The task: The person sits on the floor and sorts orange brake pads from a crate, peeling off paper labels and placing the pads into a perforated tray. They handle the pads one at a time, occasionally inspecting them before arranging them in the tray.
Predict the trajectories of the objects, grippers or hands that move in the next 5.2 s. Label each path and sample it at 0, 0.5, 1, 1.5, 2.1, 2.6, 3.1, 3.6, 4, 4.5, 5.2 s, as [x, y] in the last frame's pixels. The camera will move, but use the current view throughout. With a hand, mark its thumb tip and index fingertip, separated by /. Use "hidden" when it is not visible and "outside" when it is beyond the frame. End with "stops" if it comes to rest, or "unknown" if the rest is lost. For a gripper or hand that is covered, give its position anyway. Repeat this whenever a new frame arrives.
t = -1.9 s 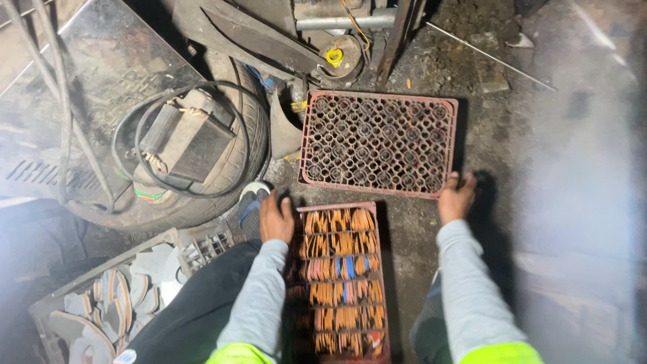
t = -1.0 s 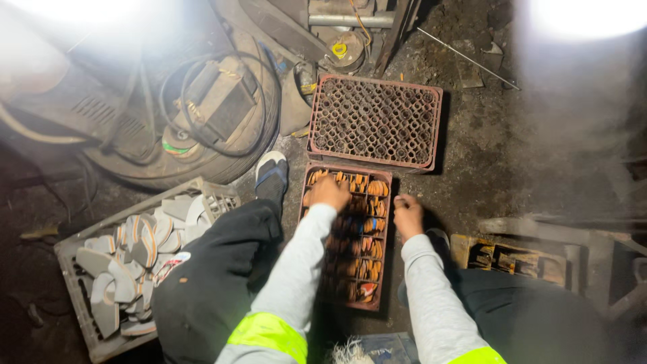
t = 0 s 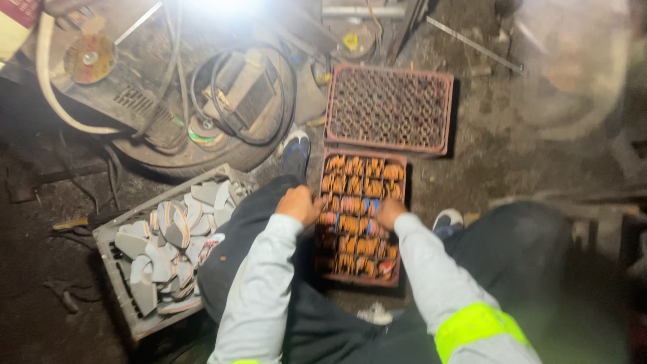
curved orange brake pad: hidden hidden hidden hidden hidden hidden [410, 161] [398, 169] [391, 179] [392, 181] [378, 196]
left hand: [324, 200]/[313, 200] [386, 192]/[378, 171] [391, 191]/[380, 182] [396, 176]/[381, 168] [400, 179]/[390, 177] [386, 174]/[385, 176] [411, 155]/[394, 153] [384, 166]/[387, 160] [372, 162]/[380, 149] [376, 162]/[383, 152] [289, 196]/[286, 181]
right hand: [378, 210]/[380, 215] [407, 162]/[371, 159] [470, 151]/[463, 140] [464, 165]/[469, 147] [461, 165]/[466, 150] [462, 162]/[468, 148] [468, 148]/[471, 141] [421, 174]/[413, 177] [400, 205]/[403, 183] [397, 208]/[400, 185] [383, 210]/[385, 199]

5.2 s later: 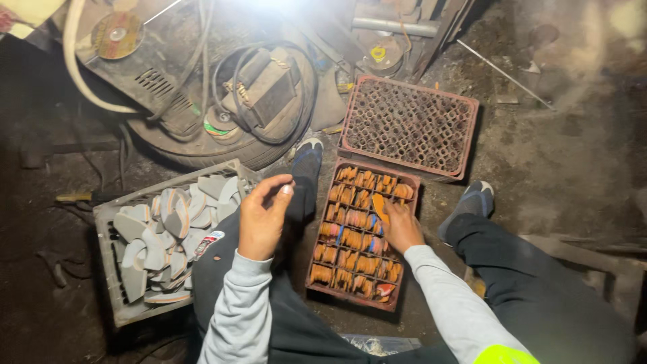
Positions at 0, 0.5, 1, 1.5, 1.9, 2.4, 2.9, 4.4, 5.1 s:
curved orange brake pad: [380, 207] [377, 212] [394, 175] [376, 224] [377, 241] [384, 220] [377, 217] [374, 220] [374, 214]
gray layered curved pad: hidden hidden [214, 185] [343, 232] [347, 224] [362, 179] [362, 176] [356, 167] [364, 163]
left hand: [291, 186]/[291, 172] [194, 208]/[192, 204] [217, 197]/[204, 188] [310, 236]/[325, 216] [339, 220]/[345, 209] [362, 204]/[359, 196] [362, 210]/[359, 201] [345, 198]/[351, 186] [355, 194]/[350, 187]
right hand: [384, 222]/[387, 212] [379, 226]/[383, 216] [390, 196]/[398, 171] [381, 249]/[377, 210] [377, 262]/[373, 239] [377, 235]/[379, 210] [377, 240]/[376, 215] [385, 253]/[391, 212] [382, 243]/[389, 209]

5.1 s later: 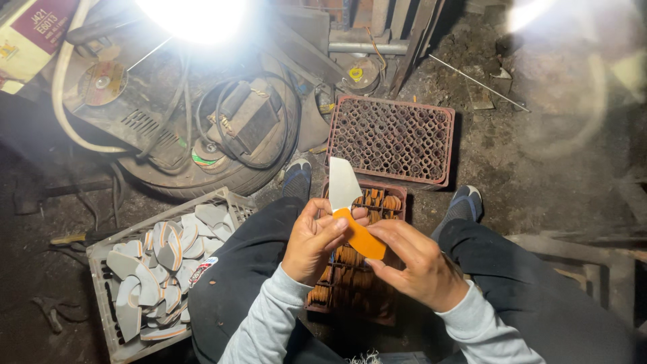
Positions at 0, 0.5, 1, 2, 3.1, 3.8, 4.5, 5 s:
curved orange brake pad: [359, 235] [354, 234] [355, 234] [357, 235] [349, 229] [381, 220] hidden hidden
curved orange brake pad: hidden hidden hidden hidden [372, 236] [372, 236] [355, 231] hidden
gray layered curved pad: [343, 186] [335, 189] [336, 189] [338, 191] [330, 185] [303, 185] [319, 191] [334, 189]
left hand: [337, 218]/[333, 211] [336, 214]/[329, 210] [337, 214]/[331, 208] [342, 216]/[332, 211] [335, 211]/[321, 205] [311, 193]/[302, 192] [323, 199]/[315, 197] [339, 208]/[332, 204]
right hand: [370, 263]/[372, 228] [365, 262]/[367, 222] [369, 258]/[371, 222] [364, 258]/[365, 226] [386, 230]/[386, 207] [378, 231]/[385, 215] [366, 250]/[365, 233] [349, 222]/[347, 205]

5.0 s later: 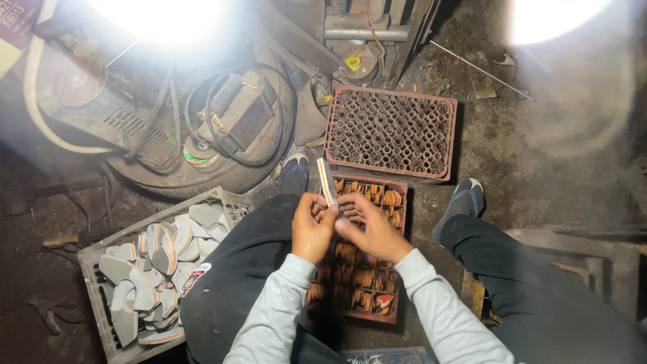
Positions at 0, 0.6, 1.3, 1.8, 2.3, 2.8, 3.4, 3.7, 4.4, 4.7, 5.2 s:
curved orange brake pad: hidden [364, 237] [364, 237] [364, 237] [364, 237] [357, 233] [360, 191] [359, 220] [352, 225] [351, 227] [351, 231]
gray layered curved pad: [329, 189] [215, 178] [144, 279] stops
curved pale orange brake pad: hidden hidden hidden [392, 196] [364, 213] [330, 195] [343, 208] [353, 216] [343, 226] [344, 228] [348, 230]
left hand: [335, 208]/[327, 204] [225, 204]/[222, 211] [219, 217]/[210, 201] [353, 235]/[348, 226] [356, 200]/[356, 208] [331, 191]/[328, 197] [344, 202]/[343, 177] [355, 216]/[355, 187] [343, 206]/[352, 188] [345, 208]/[353, 190] [346, 210]/[349, 199]
right hand: [345, 222]/[342, 205] [363, 203]/[368, 179] [395, 200]/[403, 192] [393, 199]/[404, 194] [382, 192]/[382, 190] [367, 251]/[368, 232] [364, 210]/[369, 196] [356, 237]/[365, 213] [362, 253]/[358, 217] [362, 253]/[358, 220] [362, 243]/[356, 225]

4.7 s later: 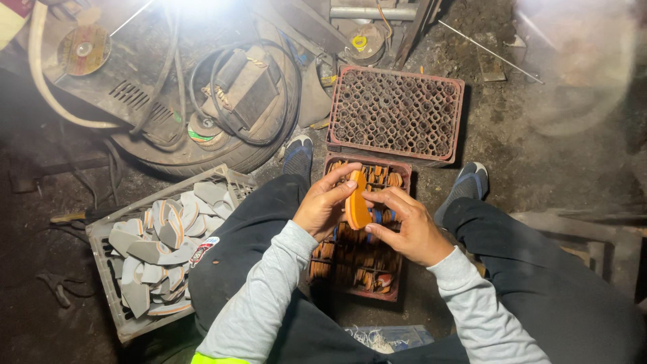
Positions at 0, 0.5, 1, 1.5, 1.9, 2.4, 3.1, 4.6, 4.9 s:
curved orange brake pad: [358, 201] [357, 207] [355, 203] [355, 204] [354, 202] [359, 200] [353, 204] [436, 109] [436, 109]
curved pale orange brake pad: [350, 204] [342, 213] [340, 209] [335, 206] [328, 203] [348, 194] [334, 201] [379, 54] [376, 54]
left hand: [351, 184]/[359, 167] [351, 187]/[354, 177] [348, 186]/[350, 175] [347, 184]/[351, 176] [346, 183]/[348, 172] [354, 194]/[356, 168] [346, 188]/[350, 173] [324, 139]/[319, 122] [326, 139]/[315, 119]
right hand: [367, 229]/[364, 196] [367, 220]/[361, 202] [364, 227]/[357, 205] [367, 225]/[360, 198] [367, 219]/[358, 202] [364, 234]/[369, 205] [364, 219]/[360, 206] [331, 161]/[350, 155] [337, 166]/[346, 156]

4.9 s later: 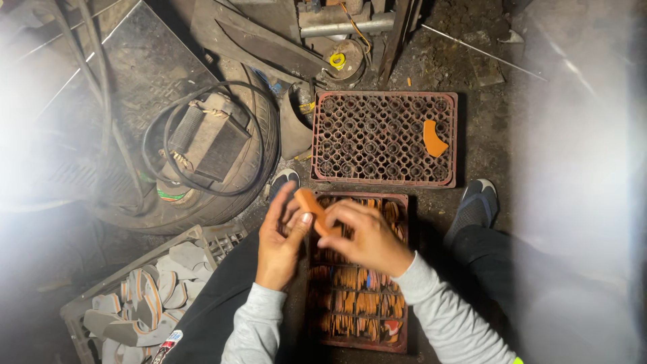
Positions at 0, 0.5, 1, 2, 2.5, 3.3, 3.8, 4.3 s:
curved pale orange brake pad: [316, 212] [391, 128] [392, 150] stops
left hand: [306, 216]/[292, 186] [340, 233]/[336, 215] [330, 228]/[324, 238] [347, 264]/[338, 252] stops
right hand: [323, 244]/[333, 229] [387, 152]/[394, 139] [402, 186]/[400, 182] [392, 216]/[404, 212] [392, 213]/[403, 220] [390, 215]/[412, 204] [387, 214]/[401, 213] [390, 210]/[401, 215]

